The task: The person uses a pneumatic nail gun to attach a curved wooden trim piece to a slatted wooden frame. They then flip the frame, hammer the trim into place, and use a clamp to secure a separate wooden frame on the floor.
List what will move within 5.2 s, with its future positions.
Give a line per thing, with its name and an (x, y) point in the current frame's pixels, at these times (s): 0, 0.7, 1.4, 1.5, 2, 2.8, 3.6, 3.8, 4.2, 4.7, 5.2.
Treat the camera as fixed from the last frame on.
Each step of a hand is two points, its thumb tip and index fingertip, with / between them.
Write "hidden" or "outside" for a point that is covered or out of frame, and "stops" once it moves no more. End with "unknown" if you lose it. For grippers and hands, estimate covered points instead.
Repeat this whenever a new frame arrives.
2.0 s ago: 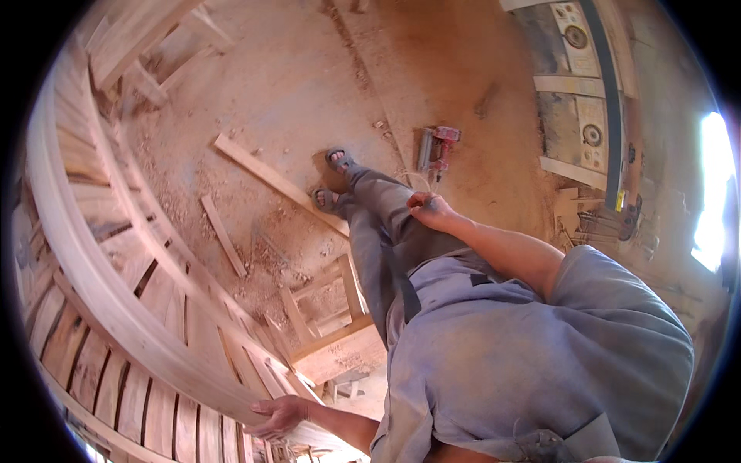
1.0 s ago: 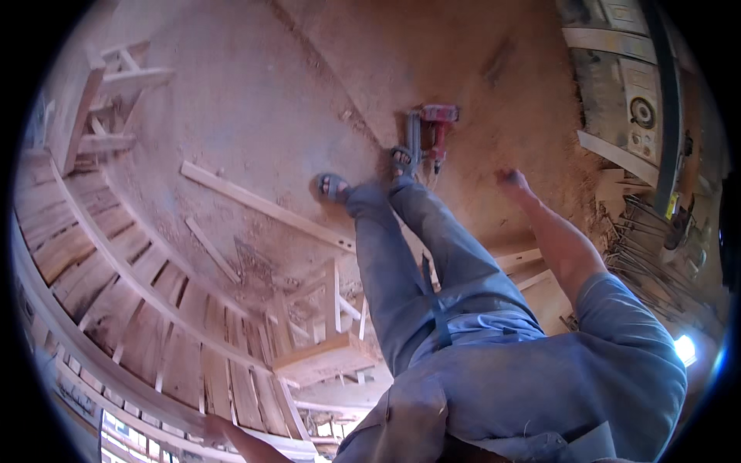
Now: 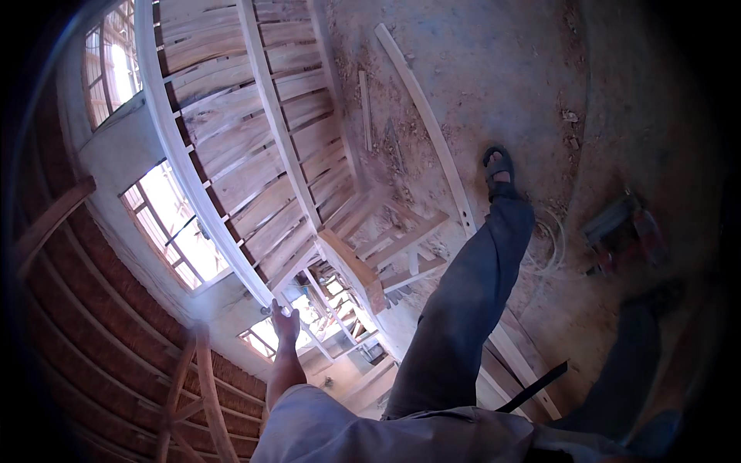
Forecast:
slatted wooden frame panel: (255, 139) (268, 161) (268, 161) (268, 161) (258, 150) (265, 156) (268, 156) (268, 156) (268, 155) (268, 156) (258, 169)
wooden-handled hammer: hidden (618, 243) (190, 244) (173, 210) (205, 132) (259, 132) (263, 143) (263, 134) (260, 133) (273, 123) (190, 122)
left hand: (297, 310)/(275, 300) (434, 347)/(421, 303) (179, 274)/(185, 257) (182, 254)/(187, 244) (216, 224)/(222, 223) (209, 229)/(219, 231) (214, 229)/(218, 229) (215, 228)/(219, 228) (216, 229)/(219, 228) (217, 226)/(222, 223) (209, 217)/(210, 216)
right hand: (677, 286)/(682, 283) (585, 280)/(606, 259) (182, 245)/(174, 236) (165, 223)/(161, 215) (211, 138)/(213, 132) (262, 136)/(267, 133) (265, 147)/(272, 145) (264, 138)/(272, 136) (259, 135)/(269, 133) (274, 130)/(284, 129) (195, 127)/(202, 122)

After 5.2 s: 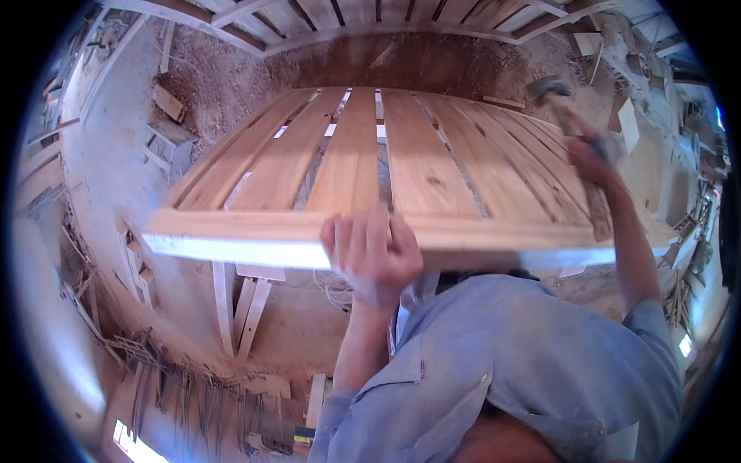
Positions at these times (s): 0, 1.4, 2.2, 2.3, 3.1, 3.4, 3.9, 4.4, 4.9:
slatted wooden frame panel: (411, 168) (512, 103) (382, 39) (386, 44) (413, 97) (413, 104) (407, 106) (399, 106) (409, 105)
wooden-handled hammer: (581, 145) (641, 244) (461, 78) (462, 81) (450, 84) (462, 50) (476, 81) (579, 83) (683, 226)
left hand: (385, 214)/(385, 209) (387, 22)/(382, 17) (360, 138)/(262, 105) (320, 138)/(237, 125) (288, 158)/(269, 150) (287, 164)/(273, 155) (284, 174)/(275, 162) (259, 184)/(257, 166) (197, 121)/(197, 117)
right hand: (567, 141)/(563, 110) (657, 242)/(645, 236) (449, 73)/(437, 59) (440, 74)/(434, 70) (442, 82)/(430, 72) (444, 69)/(438, 62) (460, 78)/(449, 70) (570, 71)/(561, 54) (698, 224)/(692, 216)

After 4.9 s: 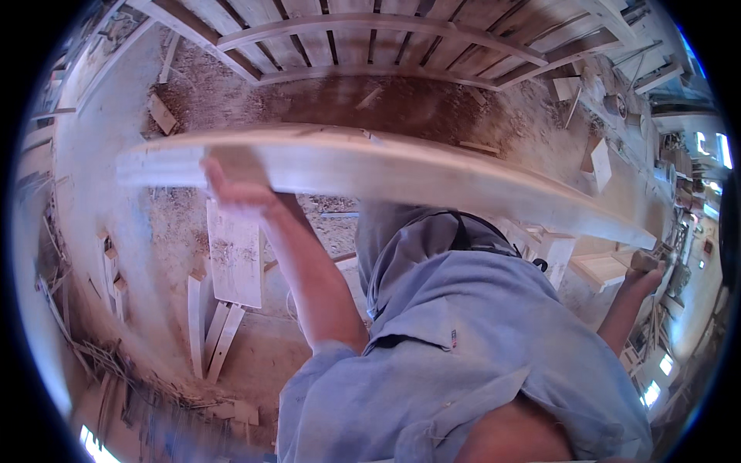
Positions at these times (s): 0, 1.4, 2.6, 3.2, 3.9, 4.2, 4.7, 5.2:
slatted wooden frame panel: (388, 166) (443, 132) (430, 176) (402, 157) (370, 114) (364, 102) (387, 35) (382, 22)
wooden-handled hammer: (646, 259) (454, 230) stops
left hand: (201, 166)/(197, 157) (241, 82)/(240, 82) (236, 133)/(248, 130) (280, 93)/(279, 104) (167, 107)/(185, 108) (167, 90)/(180, 98) (222, 20)/(232, 22) (338, 55)/(343, 57)
right hand: (661, 257)/(655, 250) (511, 276)/(506, 271) (617, 232)/(603, 217) (622, 204)/(610, 197) (605, 161)/(585, 153) (591, 111)/(566, 102) (561, 31)/(549, 30) outside

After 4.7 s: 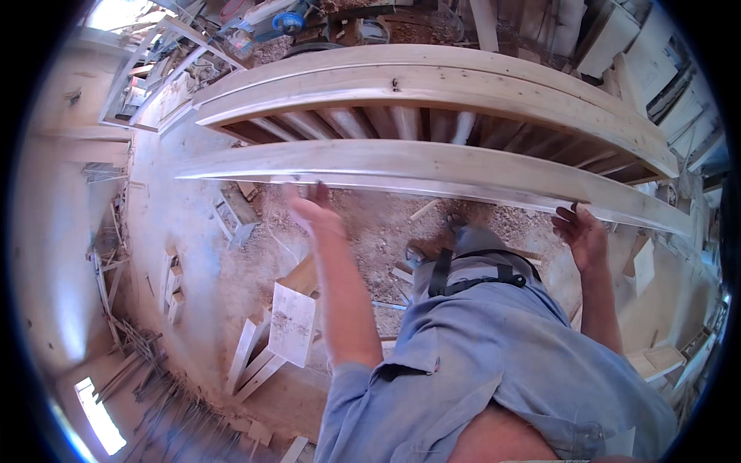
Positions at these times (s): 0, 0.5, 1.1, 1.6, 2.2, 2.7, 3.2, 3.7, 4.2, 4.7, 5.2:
slatted wooden frame panel: (434, 171) (428, 164) (436, 163) (435, 163) (441, 162) (577, 174) stops
plain wide wooden board: (301, 275) (301, 275) (301, 275) (301, 275) (301, 275) (301, 275) (301, 275) (301, 275) (305, 281) (309, 263) (308, 344)
left hand: (282, 192)/(293, 184) (376, 231)/(381, 230) (385, 110)/(387, 114) (382, 101)/(387, 110) (400, 245)/(404, 246) (454, 358)/(455, 359) (473, 401)/(469, 402) (479, 420)/(478, 420) (492, 367)/(496, 368) (442, 353)/(454, 356) (438, 344)/(450, 347)
right hand: (579, 206)/(569, 201) (584, 139)/(588, 116) (635, 148)/(640, 134) (631, 144)/(636, 129) (559, 151)/(551, 125) (446, 212)/(422, 205) (426, 356)/(415, 349) (348, 305)/(341, 302) (309, 287)/(303, 295) (315, 269)/(315, 269) (280, 290)/(281, 287)

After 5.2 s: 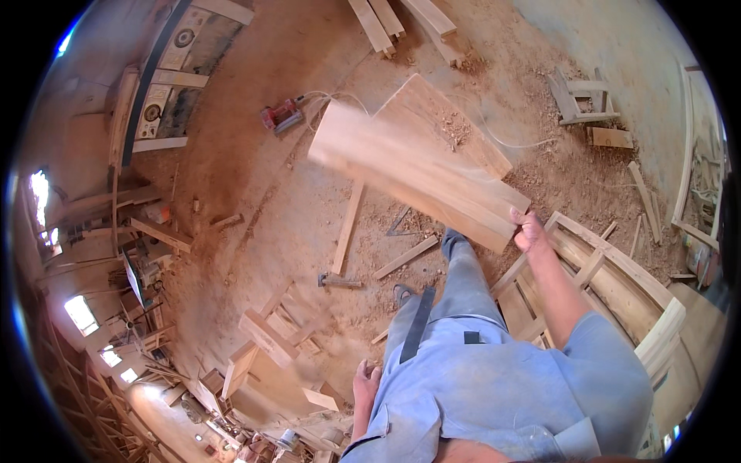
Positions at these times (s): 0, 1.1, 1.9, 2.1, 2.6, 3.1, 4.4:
plain wide wooden board: (417, 176) (443, 146) stops
carved wooden panel: hidden hidden (300, 346) (300, 346) (300, 346) (300, 346) (264, 350)
left hand: (377, 369)/(365, 361) (382, 370)/(375, 365) (398, 379)/(402, 378) (390, 377)/(397, 375) (324, 389)/(329, 389) (312, 348)/(311, 350) (274, 365)/(274, 366)
right hand: (510, 208)/(509, 197) (451, 210)/(448, 200) (316, 279)/(315, 276) (296, 305)/(296, 303) (272, 342)/(268, 339) (263, 341)/(253, 333) (267, 341)/(255, 333)

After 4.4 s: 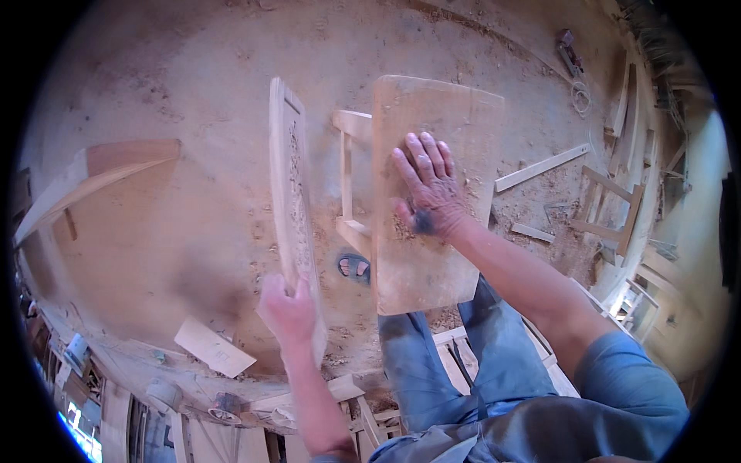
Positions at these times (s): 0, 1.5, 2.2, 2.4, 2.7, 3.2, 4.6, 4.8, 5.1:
carved wooden panel: (295, 208) (491, 233) hidden hidden hidden hidden hidden hidden hidden
left hand: (304, 279)/(293, 283) (481, 289)/(457, 264) unknown
right hand: (404, 202)/(404, 150) (540, 318)/(536, 316) (575, 298)/(571, 294) (596, 266)/(593, 258) (590, 257)/(585, 255) (621, 224)/(617, 223) (638, 212)/(635, 212) (641, 207)/(637, 208) (635, 238)/(634, 237)

